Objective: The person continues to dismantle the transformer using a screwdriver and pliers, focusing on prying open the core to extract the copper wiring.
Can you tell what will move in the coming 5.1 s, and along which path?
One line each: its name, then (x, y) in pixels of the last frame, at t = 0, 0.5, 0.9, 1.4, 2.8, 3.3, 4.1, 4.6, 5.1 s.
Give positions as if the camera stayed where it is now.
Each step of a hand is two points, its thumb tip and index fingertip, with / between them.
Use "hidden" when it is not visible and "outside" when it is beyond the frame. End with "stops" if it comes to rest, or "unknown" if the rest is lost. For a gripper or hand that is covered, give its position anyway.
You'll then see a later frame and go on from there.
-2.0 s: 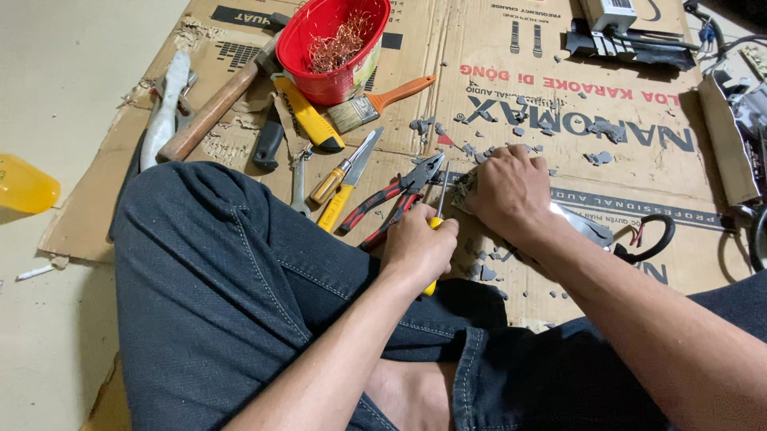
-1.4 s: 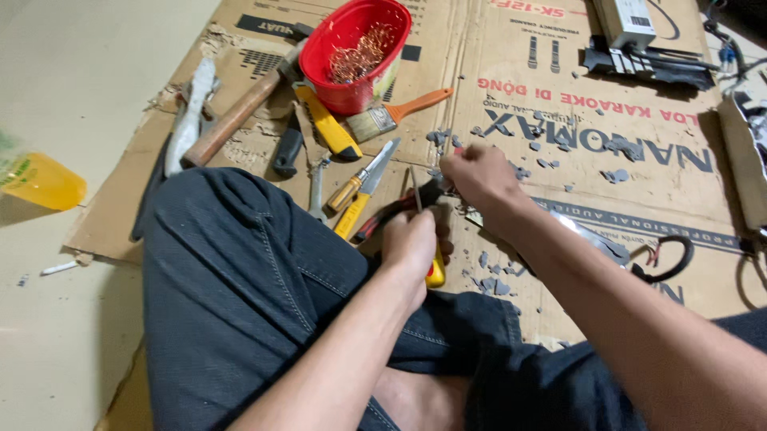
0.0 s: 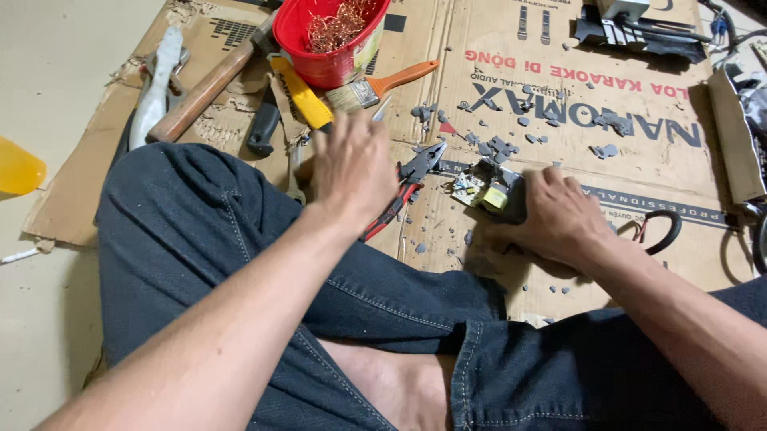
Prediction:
circuit board module in grey potting: (518, 201) (525, 208) (528, 208) (519, 204) (511, 214) (508, 214) (508, 209) (507, 208) (510, 213)
yellow and red screwdriver: (374, 117) (315, 168) (347, 144) stops
small amber-handled screwdriver: (338, 156) (338, 156) (338, 156) (338, 156) hidden (478, 210) hidden hidden hidden
red and black pliers: (410, 180) (421, 169) (408, 148) (390, 152) stops
left hand: (375, 155)/(379, 131) (399, 158)/(378, 161) (394, 172)/(368, 149) (431, 262)/(411, 261) (434, 230)/(428, 231) (448, 215)/(451, 234) (473, 209)/(482, 229) (486, 212)/(485, 224) (426, 189)/(456, 197)
right hand: (483, 232)/(527, 181) (505, 241)/(526, 187) (503, 236)/(526, 185) (496, 232)/(520, 183) (474, 239)/(500, 191) (472, 241)/(500, 194) (493, 228)/(502, 198) (500, 228)/(504, 199) (480, 244)/(505, 201)

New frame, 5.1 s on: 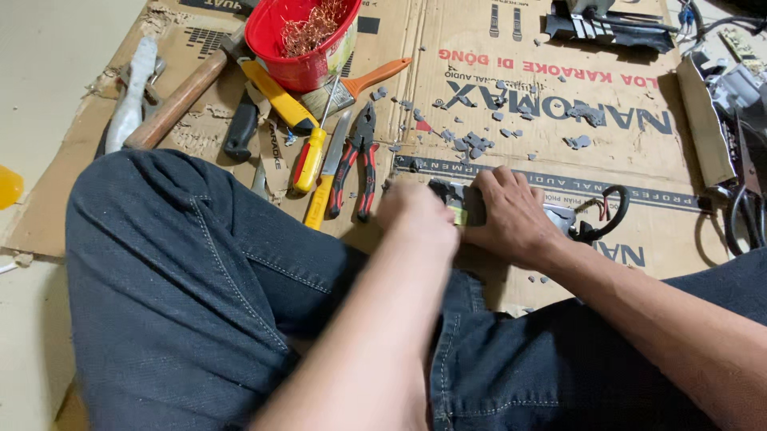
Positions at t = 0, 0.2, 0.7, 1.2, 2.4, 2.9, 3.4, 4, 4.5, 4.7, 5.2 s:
small amber-handled screwdriver: hidden (434, 161) (417, 197) (405, 206) hidden (423, 201) (418, 201) (412, 201) (411, 200) (417, 199) (417, 202)
left hand: (396, 186)/(426, 192) (427, 167)/(451, 181) (426, 213)/(431, 219) (400, 220)/(403, 219) (412, 220)/(414, 235) (422, 218)/(419, 231) (397, 213)/(397, 218) (394, 208)/(398, 210) (394, 202)/(402, 215) (404, 205)/(408, 211) (402, 200)/(401, 209)
right hand: (453, 238)/(475, 195) (450, 239)/(473, 193) (435, 212)/(469, 193) (440, 235)/(470, 191) (444, 234)/(468, 189) (446, 232)/(469, 189) (449, 242)/(465, 193) stops

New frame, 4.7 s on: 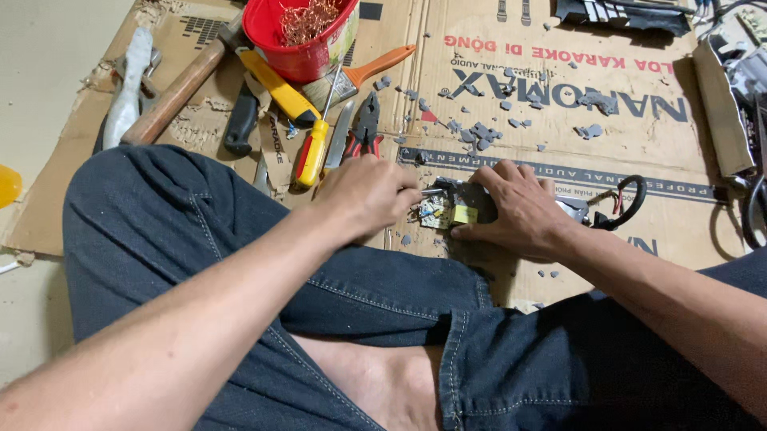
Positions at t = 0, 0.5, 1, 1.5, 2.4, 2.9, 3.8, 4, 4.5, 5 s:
left hand: (412, 198)/(416, 205) (411, 194)/(409, 203) (420, 237)/(429, 239) (443, 238)/(442, 242) (454, 214)/(457, 218) (404, 208)/(419, 194) (421, 230)/(422, 199) (428, 233)/(428, 223) (423, 234)/(429, 220) (423, 238)/(429, 221)
right hand: (452, 238)/(475, 188) (453, 237)/(474, 185) (454, 238)/(474, 186) (456, 231)/(475, 184) (467, 228)/(481, 182) (454, 228)/(482, 184) (451, 231)/(480, 188) (451, 227)/(481, 185) stops

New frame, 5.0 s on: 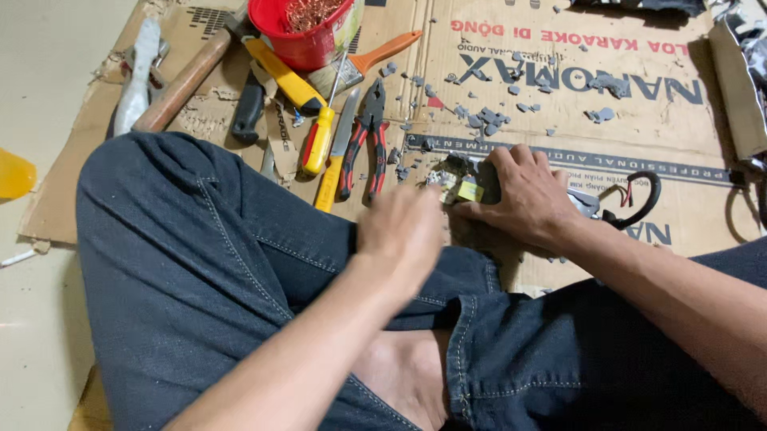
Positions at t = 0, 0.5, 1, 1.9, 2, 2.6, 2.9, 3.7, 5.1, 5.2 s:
circuit board module in grey potting: (491, 186) (516, 197) (508, 155) (532, 180) (541, 177) (532, 204) stops
yellow-handled knife: (336, 157) (336, 157) (336, 157) (344, 113) (340, 109) (335, 101) (406, 106) (428, 214) (406, 220) (411, 227)
left hand: (427, 224)/(434, 207) (357, 130)/(362, 121) (384, 178)/(384, 148) (324, 150)/(329, 136) (324, 163)/(324, 139) (332, 121)/(336, 104) (390, 106)/(401, 123) (445, 169)/(449, 164) (448, 199)/(455, 188) (454, 206)/(459, 189)
right hand: (456, 208)/(490, 168) (477, 187)/(501, 160) (480, 144)/(500, 138) (494, 165)/(478, 141) (500, 158)/(484, 135) (505, 174)/(485, 162) (500, 173)/(484, 160) (484, 163)/(476, 161) (498, 149)/(489, 174) (499, 150)/(489, 175)

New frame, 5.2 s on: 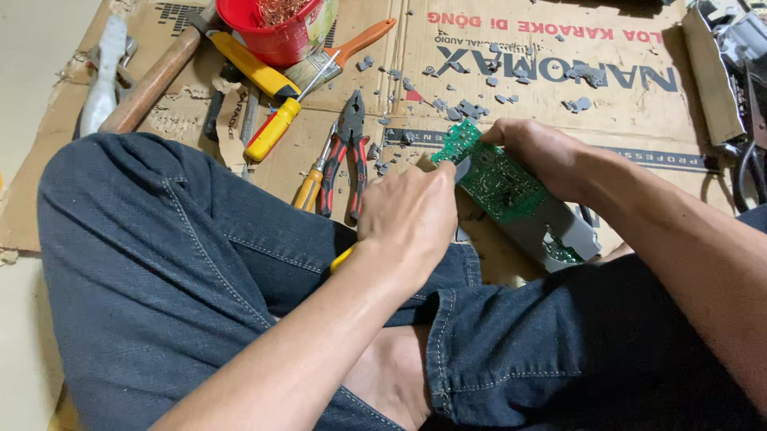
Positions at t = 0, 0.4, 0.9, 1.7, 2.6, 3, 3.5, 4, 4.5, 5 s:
yellow-handled knife: (389, 221) (382, 214) (350, 183) (348, 175) (343, 173) (345, 162) (338, 190) (353, 176) (357, 196) (382, 217)
left hand: (434, 199)/(440, 181) (416, 185)/(425, 162) (393, 167)/(432, 147) (408, 156)/(426, 149) (390, 157)/(427, 138) (388, 152)/(421, 141) (390, 169)/(409, 160) (403, 164)/(415, 155) (408, 178)/(413, 179) (423, 185)/(421, 183)
right hand: (478, 141)/(470, 167) (475, 135)/(465, 162) (465, 150)/(455, 151) (462, 165)/(449, 158) (456, 165)/(444, 157) (453, 167)/(443, 160) (462, 164)/(453, 158) (463, 160)/(454, 156) (468, 163)/(459, 155) (449, 163)/(446, 163)

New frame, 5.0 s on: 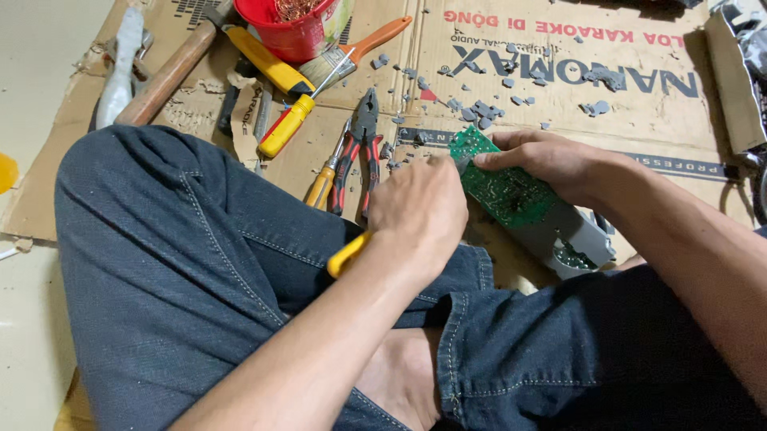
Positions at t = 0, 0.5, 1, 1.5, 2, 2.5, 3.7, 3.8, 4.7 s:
circuit board module in grey potting: (530, 201) (525, 202) (490, 207) (499, 182) (493, 197) (490, 197) (497, 194) (495, 193) (501, 193)
yellow-handled knife: (395, 218) (381, 171) (315, 191) (344, 187) (332, 195) (336, 183) (401, 233) stops
left hand: (439, 187)/(436, 185) (402, 165)/(400, 167) (363, 120)/(367, 135) (387, 182)/(399, 180) (390, 180)/(392, 185) (391, 191)/(388, 201) (431, 202)/(439, 220) (430, 203)/(438, 220) (436, 199)/(442, 214)
right hand: (465, 165)/(461, 165) (460, 178)/(461, 166) (453, 223)/(478, 140) (490, 208)/(493, 154) (447, 225)/(474, 173) (448, 224)/(473, 175) (449, 220)/(475, 169) (449, 219)/(474, 169) (497, 189)/(470, 164)

